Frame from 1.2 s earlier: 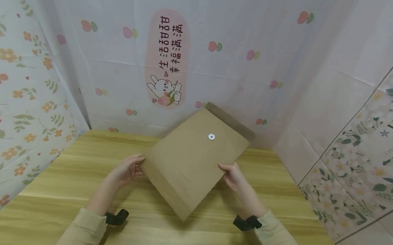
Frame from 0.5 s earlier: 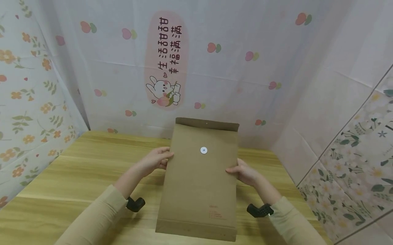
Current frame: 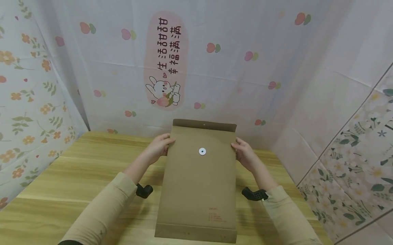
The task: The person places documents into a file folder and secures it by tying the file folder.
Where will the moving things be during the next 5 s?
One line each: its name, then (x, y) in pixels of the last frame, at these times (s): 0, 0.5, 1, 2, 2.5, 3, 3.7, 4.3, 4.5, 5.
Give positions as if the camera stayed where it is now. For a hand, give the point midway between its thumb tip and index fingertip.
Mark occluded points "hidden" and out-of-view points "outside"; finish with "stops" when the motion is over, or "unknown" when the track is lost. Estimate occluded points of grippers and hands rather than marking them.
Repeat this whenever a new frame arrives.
brown paper string-tie file folder: (200, 177) (201, 173) (199, 170) (199, 170) (199, 170) (199, 169) (197, 169) (196, 169) stops
left hand: (178, 138) (178, 128) (178, 122) (179, 121) (180, 122) (179, 119) (177, 119) (178, 120) (178, 120) (176, 123)
right hand: (233, 141) (237, 133) (234, 129) (230, 126) (218, 123) (202, 121) (203, 122) (196, 162) (194, 177) (210, 170)

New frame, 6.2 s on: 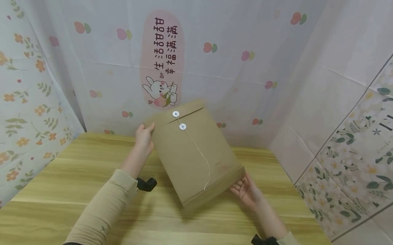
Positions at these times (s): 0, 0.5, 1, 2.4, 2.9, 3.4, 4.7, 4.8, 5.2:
brown paper string-tie file folder: (196, 152) (202, 156) (214, 168) (224, 185) stops
left hand: (155, 124) (159, 136) (172, 157) (188, 194) (187, 191) (190, 183) stops
right hand: (241, 173) (233, 180) (251, 175) (263, 183) (253, 177) (230, 180) (226, 174) (222, 171) (203, 164)

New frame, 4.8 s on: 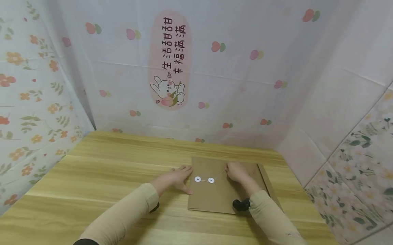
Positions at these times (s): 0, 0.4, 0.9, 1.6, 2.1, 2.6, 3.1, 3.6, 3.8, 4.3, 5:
left hand: (194, 182) (194, 182) (195, 182) (198, 174) (199, 169) (194, 181) (191, 186) (180, 198) (182, 197) (194, 170) (196, 172)
right hand: (229, 172) (210, 164) (197, 168) (204, 165) (205, 165) (204, 165) (205, 165) (204, 165) (204, 165) (195, 183) (194, 193)

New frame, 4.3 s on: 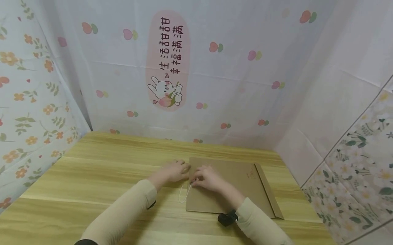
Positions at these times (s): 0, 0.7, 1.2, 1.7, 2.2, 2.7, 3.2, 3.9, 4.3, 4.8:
right hand: (193, 183) (192, 194) (207, 191) (225, 187) (218, 175) (200, 173) (196, 172) (199, 166) stops

